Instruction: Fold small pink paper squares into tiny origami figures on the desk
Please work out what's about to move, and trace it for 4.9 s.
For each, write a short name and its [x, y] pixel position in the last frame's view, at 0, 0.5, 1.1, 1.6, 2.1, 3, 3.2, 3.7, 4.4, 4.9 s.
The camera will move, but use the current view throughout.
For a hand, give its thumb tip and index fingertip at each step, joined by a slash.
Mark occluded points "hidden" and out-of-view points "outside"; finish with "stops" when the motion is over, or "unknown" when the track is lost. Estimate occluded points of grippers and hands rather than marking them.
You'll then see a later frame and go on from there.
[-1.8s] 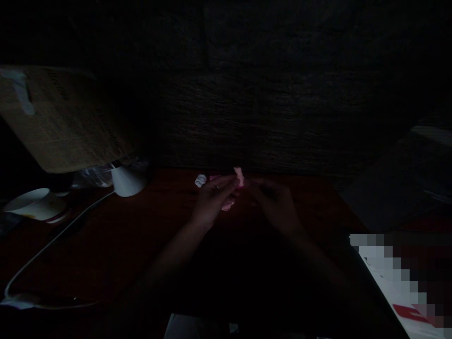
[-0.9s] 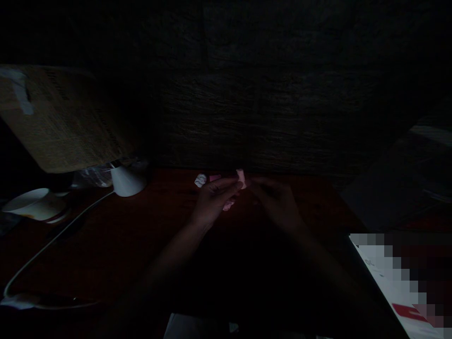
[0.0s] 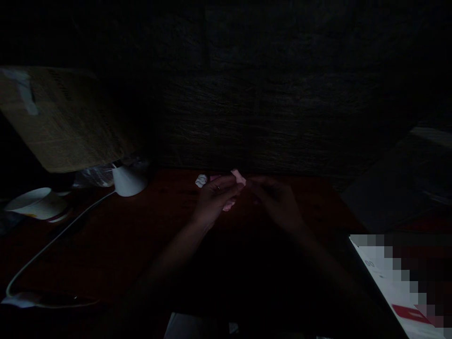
left hand: [244, 184]/[240, 181] [249, 187]/[245, 184] [243, 182]/[242, 179] [246, 187]/[245, 178] [248, 189]/[247, 181] [246, 191]/[249, 181] [247, 192]/[250, 182] [249, 193]/[248, 183] [245, 184]/[245, 182] [244, 182]/[245, 182]

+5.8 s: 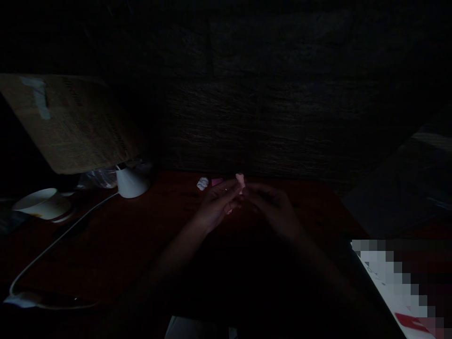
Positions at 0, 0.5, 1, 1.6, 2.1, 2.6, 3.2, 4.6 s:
right hand: [242, 191]/[238, 189] [238, 196]/[237, 192] [245, 188]/[239, 191] [240, 193]/[238, 184] [243, 193]/[237, 182] [241, 193]/[240, 179] [241, 193]/[237, 188] [247, 186]/[243, 184]

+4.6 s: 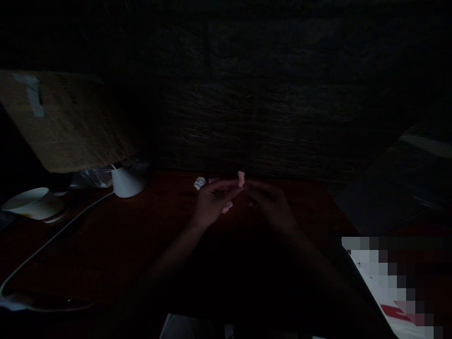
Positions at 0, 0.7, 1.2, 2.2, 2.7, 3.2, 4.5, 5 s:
small pink folded figure: [241, 180] [260, 177] [290, 178] [292, 188] [292, 183] [283, 184] stops
left hand: [241, 190]/[239, 184] [244, 198]/[245, 191] [243, 197]/[245, 195] [243, 196]/[244, 195] [243, 196]/[244, 195] [244, 196]/[245, 197] [230, 203]/[223, 198] [226, 200]/[222, 202]
right hand: [243, 186]/[239, 184] [255, 182]/[255, 180] [288, 178]/[286, 184] [286, 188]/[285, 186] [289, 184]/[287, 185] [280, 187]/[279, 187] [258, 200]/[255, 201] [237, 201]/[234, 199]

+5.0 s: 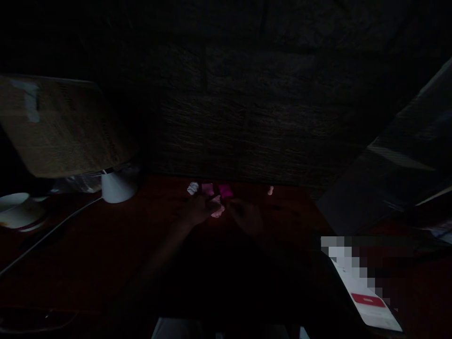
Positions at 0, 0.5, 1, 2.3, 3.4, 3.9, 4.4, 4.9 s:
small pink folded figure: [270, 190] [270, 190] [272, 192] [240, 195] [237, 200] stops
left hand: [219, 205]/[215, 207] [222, 203]/[217, 207] [222, 203]/[219, 205] [241, 202]/[239, 197] [234, 197]/[235, 200] [242, 204]/[238, 200] [242, 210]/[236, 196] [239, 200]/[226, 206]
right hand: [229, 206]/[226, 204] [230, 203]/[229, 203] [270, 188]/[267, 195] [237, 196]/[240, 195] [237, 199]/[236, 199] [239, 198]/[236, 198] [236, 197]/[232, 198] [238, 198]/[236, 201]

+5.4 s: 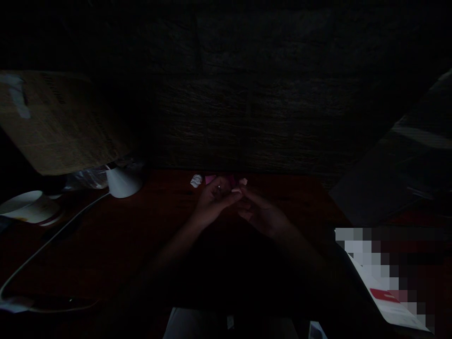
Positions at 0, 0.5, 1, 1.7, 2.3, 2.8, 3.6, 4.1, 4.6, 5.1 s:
small pink folded figure: [241, 186] [242, 184] [242, 183] [243, 184] [242, 185] [276, 178] stops
left hand: [243, 193]/[228, 194] [244, 194]/[240, 188] [245, 194]/[242, 187] [242, 192]/[243, 183] [242, 194]/[243, 191] [243, 193]/[244, 184] [236, 188]/[238, 181] [227, 188]/[227, 188] [226, 199]/[230, 187] [229, 188]/[226, 184]
right hand: [241, 187]/[238, 189] [240, 185]/[240, 185] [243, 186]/[240, 187] [242, 185]/[241, 185] [241, 191]/[239, 191] [277, 175]/[273, 181] [275, 182]/[272, 184] [285, 177]/[282, 182] [234, 195]/[237, 186] [229, 192]/[230, 198]

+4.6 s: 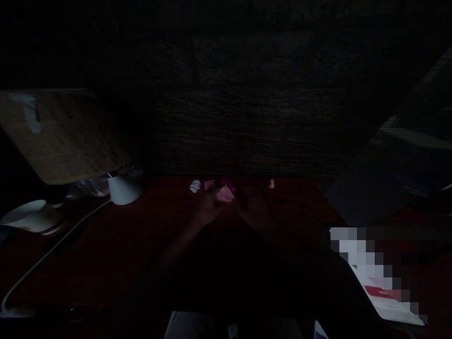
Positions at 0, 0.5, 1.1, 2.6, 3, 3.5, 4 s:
crumpled light pink sheet: [225, 195] [228, 196] [230, 194] [230, 202] [229, 193] [229, 199] [229, 203]
left hand: [225, 204]/[229, 192] [227, 193]/[224, 189] [232, 196]/[230, 194] [232, 193]/[232, 194] [232, 192]/[230, 193] [236, 197]/[234, 195] [236, 201]/[235, 198]
right hand: [232, 200]/[235, 191] [227, 197]/[229, 203] [232, 195]/[231, 198] [230, 196]/[231, 196] [233, 192]/[237, 193] [235, 195]/[233, 194] [233, 196]/[232, 200]

